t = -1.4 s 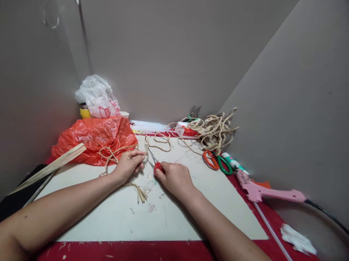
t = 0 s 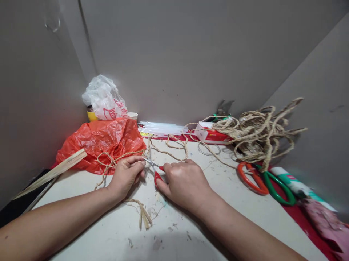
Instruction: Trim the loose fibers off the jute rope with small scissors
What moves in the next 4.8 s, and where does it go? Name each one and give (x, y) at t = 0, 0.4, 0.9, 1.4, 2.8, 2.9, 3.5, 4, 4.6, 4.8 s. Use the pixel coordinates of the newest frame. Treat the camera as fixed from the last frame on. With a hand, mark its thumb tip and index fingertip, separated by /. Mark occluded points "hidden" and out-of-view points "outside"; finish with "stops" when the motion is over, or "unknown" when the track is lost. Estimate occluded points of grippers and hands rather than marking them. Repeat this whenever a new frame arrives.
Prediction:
left hand: (146, 162)/(146, 161) (147, 162)/(146, 161) (146, 163)/(147, 163) (144, 160)/(145, 160) (142, 158)/(143, 157) (143, 158)/(144, 157) (147, 160)/(147, 160) (146, 159)/(147, 159) (145, 159)/(148, 156) (145, 160)/(148, 154)

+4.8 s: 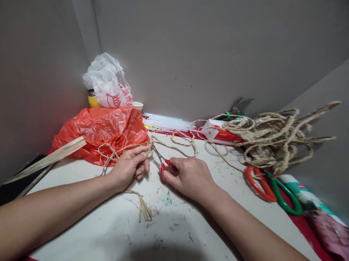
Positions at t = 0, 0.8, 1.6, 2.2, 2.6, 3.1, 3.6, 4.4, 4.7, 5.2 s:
small red-handled scissors: (162, 162) (163, 161) (168, 156) (163, 161) (174, 155) (171, 155) (181, 149) (180, 149) (168, 161) (163, 164)
thin braided jute rope: (150, 146) (151, 147) (151, 151) (150, 149) (152, 153) (160, 167) (163, 165) (161, 162) (150, 150) (149, 151)
left hand: (149, 155)/(153, 149) (148, 157)/(152, 149) (152, 155)/(151, 154) (150, 152)/(151, 151) (154, 158)/(155, 152) (157, 176)/(165, 166) (160, 168)/(165, 166) (159, 163)/(160, 165) (150, 153)/(150, 155) (150, 153)/(150, 156)
right hand: (166, 170)/(174, 174) (166, 169)/(172, 174) (170, 163)/(177, 171) (166, 169)/(174, 171) (167, 157)/(175, 170) (163, 158)/(170, 169) (170, 155)/(172, 162) (169, 155)/(173, 165) (170, 168)/(178, 174) (167, 171)/(177, 171)

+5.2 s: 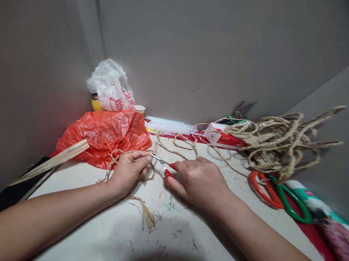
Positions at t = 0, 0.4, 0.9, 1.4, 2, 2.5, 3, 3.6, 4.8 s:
small red-handled scissors: (166, 167) (165, 168) (165, 170) (169, 165) (164, 171) (167, 172) (165, 172) (167, 172) (198, 147)
thin braided jute rope: (152, 154) (152, 155) (151, 156) (151, 153) (151, 157) (151, 157) (152, 157) (152, 157) (166, 162)
left hand: (153, 156)/(153, 160) (152, 156)/(152, 161) (151, 157)/(150, 161) (150, 157)/(151, 157) (154, 161)/(151, 162) (154, 161)/(149, 160) (154, 163)/(151, 159) (155, 164)/(151, 160) (156, 172)/(160, 160)
right hand: (171, 175)/(180, 175) (170, 177)/(180, 178) (169, 177)/(178, 182) (172, 172)/(181, 179) (170, 180)/(181, 181) (173, 178)/(181, 185) (172, 181)/(182, 185) (173, 178)/(182, 187) (186, 151)/(185, 161)

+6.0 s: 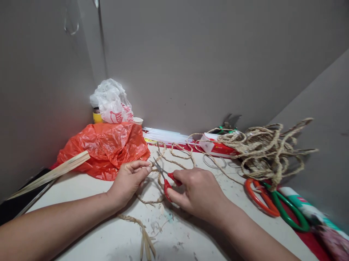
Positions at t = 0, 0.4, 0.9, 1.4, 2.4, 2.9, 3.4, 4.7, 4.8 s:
thin braided jute rope: (152, 167) (151, 167) (151, 167) (150, 163) (150, 163) (150, 161) (150, 163) (148, 160) (148, 160)
left hand: (153, 167)/(152, 169) (153, 167)/(152, 169) (153, 168)/(152, 169) (151, 165)/(150, 166) (148, 164)/(152, 166) (148, 164)/(154, 165) (149, 166)/(150, 168) (148, 165)/(152, 162) (148, 165)/(152, 162)
right hand: (170, 186)/(180, 190) (169, 186)/(179, 186) (168, 187)/(179, 191) (170, 183)/(179, 192) (168, 183)/(175, 182) (170, 178)/(180, 184) (167, 184)/(175, 184) (170, 181)/(177, 180) (169, 181)/(176, 180)

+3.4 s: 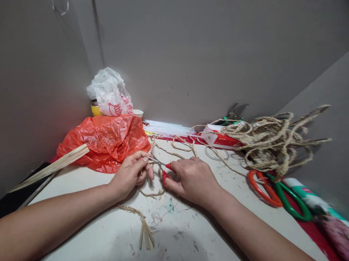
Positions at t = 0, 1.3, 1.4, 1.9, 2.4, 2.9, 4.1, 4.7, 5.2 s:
small red-handled scissors: (164, 167) (166, 165) (165, 166) (163, 168) (168, 163) (172, 157) (178, 153) (180, 153) (198, 146)
thin braided jute rope: (150, 155) (148, 153) (148, 153) (150, 155) (150, 154) (152, 157) (164, 171) (162, 170) (167, 167)
left hand: (149, 158)/(149, 161) (148, 158)/(152, 154) (148, 158)/(152, 154) (150, 160)/(153, 161) (149, 159)/(154, 155) (150, 161)/(155, 153) (163, 176)/(166, 169) (160, 178)/(163, 168) (163, 170)/(163, 174)
right hand: (167, 176)/(175, 176) (170, 173)/(177, 172) (170, 173)/(177, 172) (167, 176)/(175, 176) (170, 171)/(181, 177) (173, 165)/(180, 174) (168, 160)/(171, 168) (171, 159)/(176, 167) (183, 153)/(186, 161)

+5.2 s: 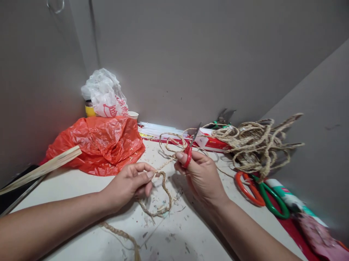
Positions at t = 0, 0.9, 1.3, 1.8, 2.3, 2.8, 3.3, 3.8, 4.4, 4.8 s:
small red-handled scissors: (190, 149) (176, 154) (160, 168) (161, 168) (159, 169) (158, 170) (160, 168) (163, 164) (195, 149) (222, 138)
thin braided jute rope: (160, 170) (147, 164) (142, 156) (144, 157) (146, 159) (146, 160) (146, 159) (155, 176) (159, 173) (158, 154)
left hand: (156, 173)/(156, 176) (148, 165)/(150, 165) (141, 160)/(145, 158) (142, 161)/(146, 157) (145, 163)/(148, 159) (146, 163)/(148, 160) (146, 163)/(149, 159) (153, 182)/(163, 180) (154, 179)/(156, 186) (148, 159)/(151, 166)
right hand: (176, 155)/(179, 163) (169, 160)/(177, 171) (165, 176)/(171, 172) (165, 176)/(172, 172) (162, 177)/(171, 177) (161, 177)/(170, 179) (164, 173)/(170, 180) (154, 170)/(165, 182) (182, 152)/(185, 163) (219, 132)/(226, 144)

